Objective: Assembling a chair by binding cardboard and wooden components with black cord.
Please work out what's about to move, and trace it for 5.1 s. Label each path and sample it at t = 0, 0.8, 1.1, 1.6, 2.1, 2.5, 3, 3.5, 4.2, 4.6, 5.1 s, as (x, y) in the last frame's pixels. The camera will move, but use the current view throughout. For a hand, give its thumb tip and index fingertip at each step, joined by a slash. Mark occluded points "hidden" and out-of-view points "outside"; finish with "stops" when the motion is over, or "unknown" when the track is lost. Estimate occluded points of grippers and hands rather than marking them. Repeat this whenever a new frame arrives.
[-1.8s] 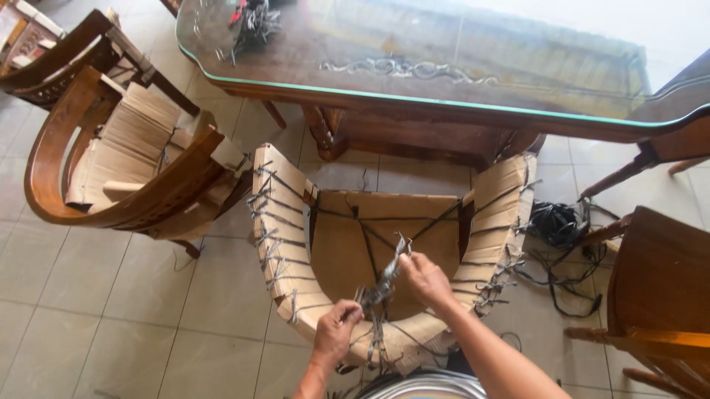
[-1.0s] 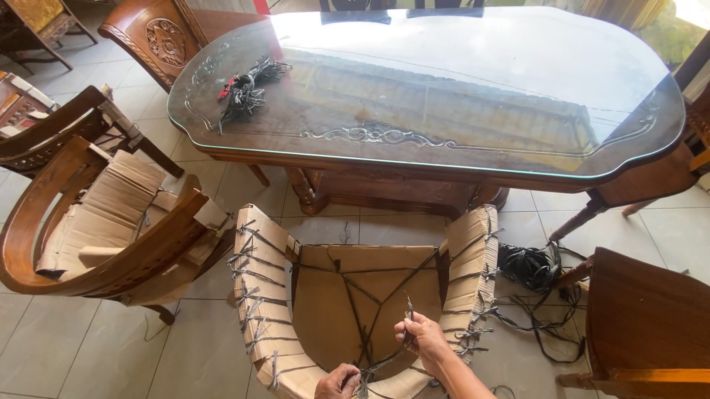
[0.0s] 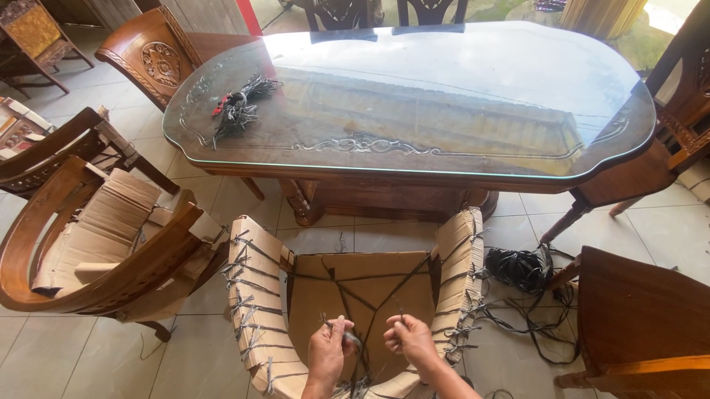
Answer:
black cord strip: (357, 341) (371, 319) (382, 306) (433, 311) (441, 329) (434, 338) (444, 338) (521, 311) (437, 297) (422, 282) (437, 273)
left hand: (341, 320)/(353, 328) (348, 311)/(355, 336) (330, 310)/(337, 327) (351, 318)/(350, 328) (347, 308)/(349, 325) (396, 347)/(397, 352) (411, 333)/(409, 339) (379, 316)/(382, 326) (424, 310)/(426, 313) (430, 273)/(439, 276) (406, 265)/(406, 273)
right hand: (396, 324)/(386, 322) (394, 314)/(395, 330) (426, 298)/(432, 319) (519, 294)/(511, 313) (543, 332)/(543, 356) (486, 351)/(489, 324) (481, 348)/(474, 349) (541, 322)/(539, 325) (473, 312)/(470, 317) (467, 310)/(467, 317) (506, 289)/(504, 300)

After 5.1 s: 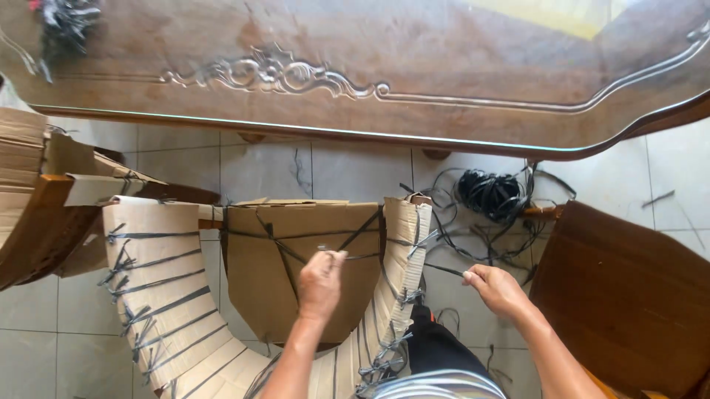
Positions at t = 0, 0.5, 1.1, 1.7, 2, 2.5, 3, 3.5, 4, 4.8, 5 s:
black cord strip: (383, 257) (411, 267) (403, 262) (431, 266) (415, 264) (405, 257) (396, 258) (394, 260) (405, 258) (432, 267) (421, 262)
left hand: (340, 254)/(342, 261) (412, 277)/(419, 273) (407, 265)/(411, 277) (408, 263)/(414, 261) (408, 262)/(410, 260) (404, 258)/(408, 260) (401, 243)/(401, 258) (391, 236)/(394, 234) (409, 271)/(407, 281) (420, 276)/(421, 264) (415, 264)/(416, 262)
right hand: (469, 278)/(465, 287) (417, 275)/(423, 279) (405, 262)/(405, 267) (460, 260)/(451, 266) (429, 264)/(424, 230) (412, 262)/(415, 260) (405, 268)/(399, 260) (401, 271)/(397, 267) (412, 263)/(405, 260) (450, 271)/(450, 284) (441, 240)/(422, 255)

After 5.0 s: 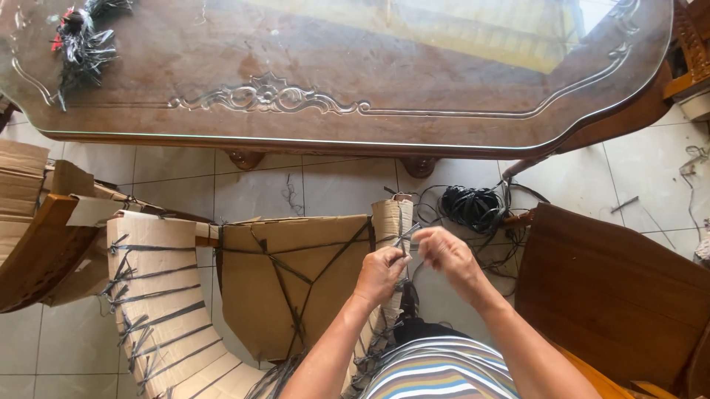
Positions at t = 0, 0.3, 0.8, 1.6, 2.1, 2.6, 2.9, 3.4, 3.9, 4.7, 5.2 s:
black cord strip: (413, 257) (401, 250) (393, 250) (397, 249) (398, 251) (399, 256) (399, 256) (397, 254) (399, 253) (399, 252) (402, 263)
left hand: (408, 262)/(409, 260) (408, 261)/(410, 258) (399, 252)/(392, 244) (396, 265)/(392, 234) (393, 262)/(390, 241) (402, 266)/(396, 258) (402, 268)/(396, 263) (400, 269)/(397, 256) (396, 262)/(399, 256) (402, 262)/(398, 261) (393, 270)/(388, 269)
right hand: (429, 233)/(414, 248) (407, 249)/(399, 251) (399, 260)/(401, 257) (402, 258)/(396, 252) (403, 261)/(399, 259) (401, 257)/(398, 260) (404, 255)/(400, 261) (401, 257)/(402, 262) (405, 254)/(403, 262) (404, 255)/(401, 261) (416, 258)/(412, 252)

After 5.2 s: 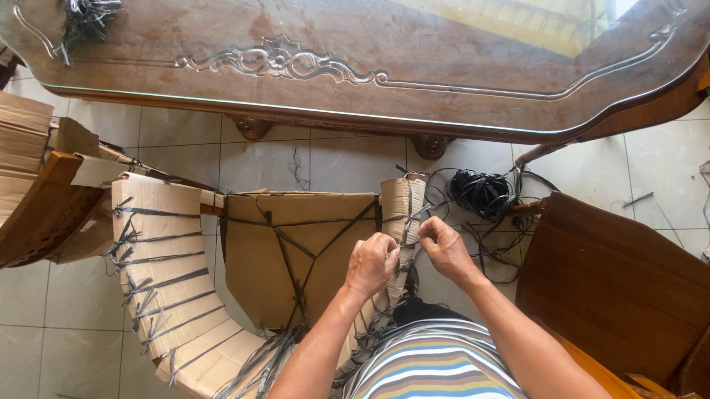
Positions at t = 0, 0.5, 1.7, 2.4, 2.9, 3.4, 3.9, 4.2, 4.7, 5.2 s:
black cord strip: hidden hidden (221, 364) (343, 360) (293, 384) (344, 355) (337, 388) (365, 392) (467, 331) (418, 279)
left hand: (398, 251)/(393, 251) (327, 271)/(328, 266) outside outside/(290, 390) (239, 381)/(280, 358) (201, 355)/(234, 355) (294, 368)/(309, 363) (360, 398)/(364, 397) (336, 330)/(340, 344) (356, 284)/(360, 287)
right hand: (422, 241)/(418, 235) (500, 286)/(497, 276) (423, 373)/(413, 362) outside outside (497, 356)/(494, 374) (452, 380)/(472, 340) outside/(368, 386) (485, 353)/(483, 348) (454, 298)/(456, 295)

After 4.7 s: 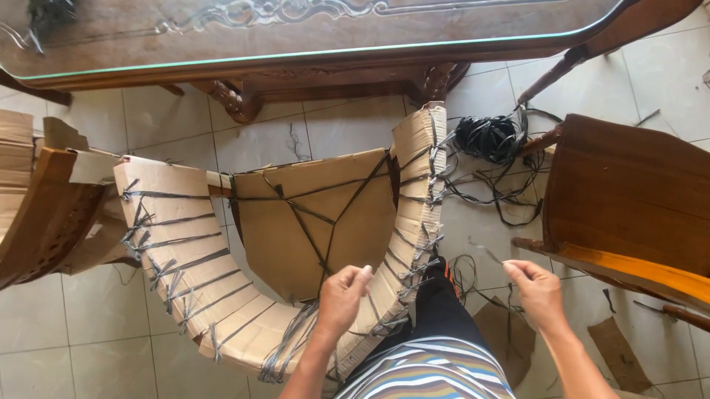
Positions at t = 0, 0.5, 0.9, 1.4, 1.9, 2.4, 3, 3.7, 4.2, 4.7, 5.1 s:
black cord strip: (488, 254) (430, 225) (400, 211) (376, 224) (435, 230) (434, 216) (436, 219) (442, 217) (436, 219) (422, 218) (423, 225)
left hand: (367, 270)/(372, 283) (373, 236)/(376, 240) (395, 200)/(397, 204) (337, 217)/(346, 220) (419, 221)/(423, 223) (435, 227)/(442, 232) (436, 227)/(438, 224) (430, 225)/(436, 220) (430, 224)/(438, 218) (414, 213)/(425, 214) (418, 209)/(420, 197)
right hand: (509, 269)/(506, 266) (466, 241)/(467, 239) (449, 253)/(451, 257) (467, 250)/(468, 262) (460, 238)/(460, 244) (439, 219)/(440, 219) (445, 202)/(456, 216) (457, 202)/(456, 222) (447, 214)/(441, 212) (433, 227)/(428, 217) (433, 231)/(432, 233)

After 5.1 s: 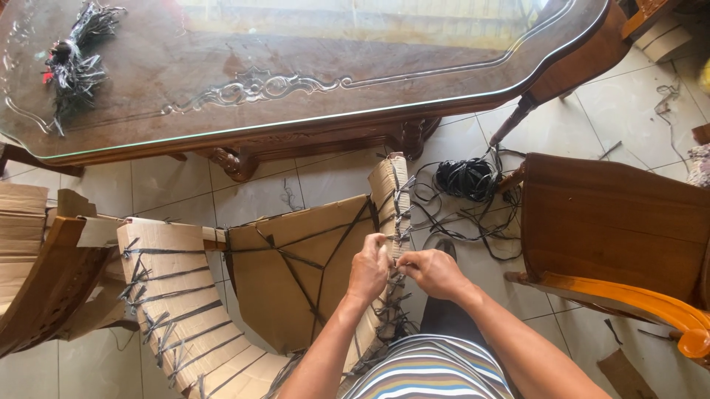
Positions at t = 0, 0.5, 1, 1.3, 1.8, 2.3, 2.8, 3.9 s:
black cord strip: (394, 264) (401, 262) (416, 260) (410, 257) (402, 249) (396, 249) (394, 250) (399, 255)
left hand: (388, 249)/(391, 238) (405, 270)/(398, 273) (398, 263)/(397, 269) (405, 264)/(406, 258) (405, 263)/(404, 258) (396, 253)/(389, 241) (396, 263)/(387, 233) (399, 259)/(397, 260)
right hand: (403, 269)/(403, 270) (408, 265)/(406, 265) (438, 265)/(436, 272) (419, 257)/(418, 262) (406, 252)/(400, 251) (400, 256)/(400, 254) (398, 255)/(394, 253) (403, 259)/(400, 259)

